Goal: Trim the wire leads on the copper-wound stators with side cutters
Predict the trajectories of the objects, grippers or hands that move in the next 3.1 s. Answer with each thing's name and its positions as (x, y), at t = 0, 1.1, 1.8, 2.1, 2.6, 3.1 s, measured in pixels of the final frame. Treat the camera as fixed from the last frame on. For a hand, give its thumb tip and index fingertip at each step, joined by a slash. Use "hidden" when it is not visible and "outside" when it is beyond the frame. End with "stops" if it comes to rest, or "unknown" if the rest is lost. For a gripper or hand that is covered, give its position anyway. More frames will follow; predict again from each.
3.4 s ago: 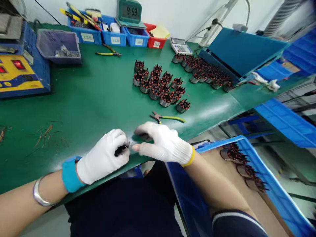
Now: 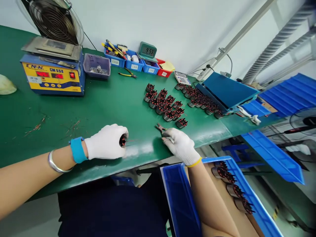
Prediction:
green-handled side cutters: (162, 130) (148, 159) (145, 153) (159, 141) (182, 129) (170, 131)
left hand: (124, 147)/(126, 141) (132, 137)/(130, 141) (132, 137)/(131, 141) (121, 145)/(117, 137) (169, 154)/(165, 131) (109, 131)/(92, 113)
right hand: (160, 141)/(161, 134) (148, 164)/(138, 148) (143, 160)/(139, 156) (158, 142)/(154, 131) (187, 129)/(190, 126) (171, 131)/(173, 123)

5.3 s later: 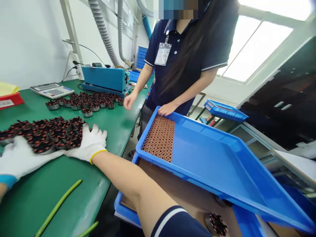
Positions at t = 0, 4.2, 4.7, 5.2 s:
copper-wound stator: (216, 224) (214, 216) (213, 219) outside
copper-wound stator: (223, 201) (224, 203) (218, 209) (98, 214)
right hand: (67, 151)/(88, 124) (208, 223)/(216, 210) (208, 225)/(210, 217) outside

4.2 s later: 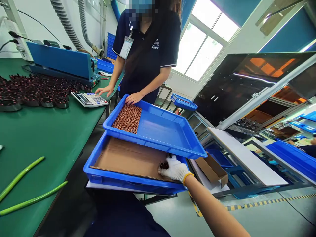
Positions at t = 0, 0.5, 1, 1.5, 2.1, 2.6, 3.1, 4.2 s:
copper-wound stator: (164, 167) (163, 167) (72, 183) outside outside hidden hidden hidden
copper-wound stator: (169, 157) (165, 160) (63, 169) outside outside stops
right hand: (159, 171)/(166, 163) (158, 171)/(161, 167) (61, 209)/(64, 180) outside outside outside outside outside

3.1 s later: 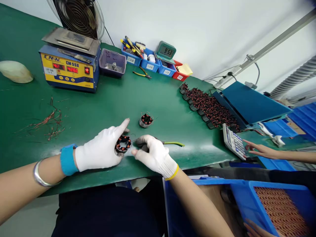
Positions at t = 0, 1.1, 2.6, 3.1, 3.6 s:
copper-wound stator: (123, 144) (122, 144) (121, 147) (124, 150) (125, 151)
left hand: (124, 153)/(129, 120) (130, 150)/(127, 118) (121, 154)/(130, 121) (129, 155)/(130, 147) (127, 156)/(130, 148)
right hand: (131, 153)/(135, 145) (137, 144)/(140, 147) (130, 154)/(128, 150) (142, 153)/(141, 158) (133, 152)/(136, 160)

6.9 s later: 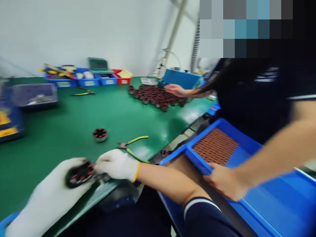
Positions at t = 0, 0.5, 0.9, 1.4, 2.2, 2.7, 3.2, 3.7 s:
green-handled side cutters: (131, 147) (131, 147) (131, 147) (127, 151) (103, 180) (104, 160) (116, 147) (126, 137)
copper-wound stator: (80, 174) (77, 178) (65, 175) (65, 173) (69, 171) (54, 185) (95, 163) (155, 117)
left hand: (94, 171)/(89, 160) (86, 180)/(88, 162) (72, 178)/(76, 176) (76, 170)/(78, 174) (79, 167)/(81, 171) (47, 158)/(59, 151) (42, 151)/(46, 146) (102, 137)/(96, 118)
right hand: (92, 170)/(94, 174) (99, 166)/(101, 169) (139, 156)/(136, 131) (132, 156)/(128, 146) (102, 189)/(93, 182) (107, 167)/(107, 152) (88, 173)/(88, 153) (92, 196)/(89, 178)

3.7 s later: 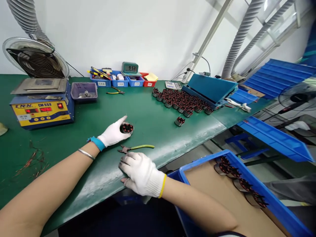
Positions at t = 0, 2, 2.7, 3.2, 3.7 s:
copper-wound stator: (127, 129) hidden (119, 167) (119, 170) (119, 167)
right hand: (121, 185)/(119, 167) (118, 180)/(122, 147) (131, 166)/(131, 169) (137, 171)/(135, 167) (125, 167)/(129, 170)

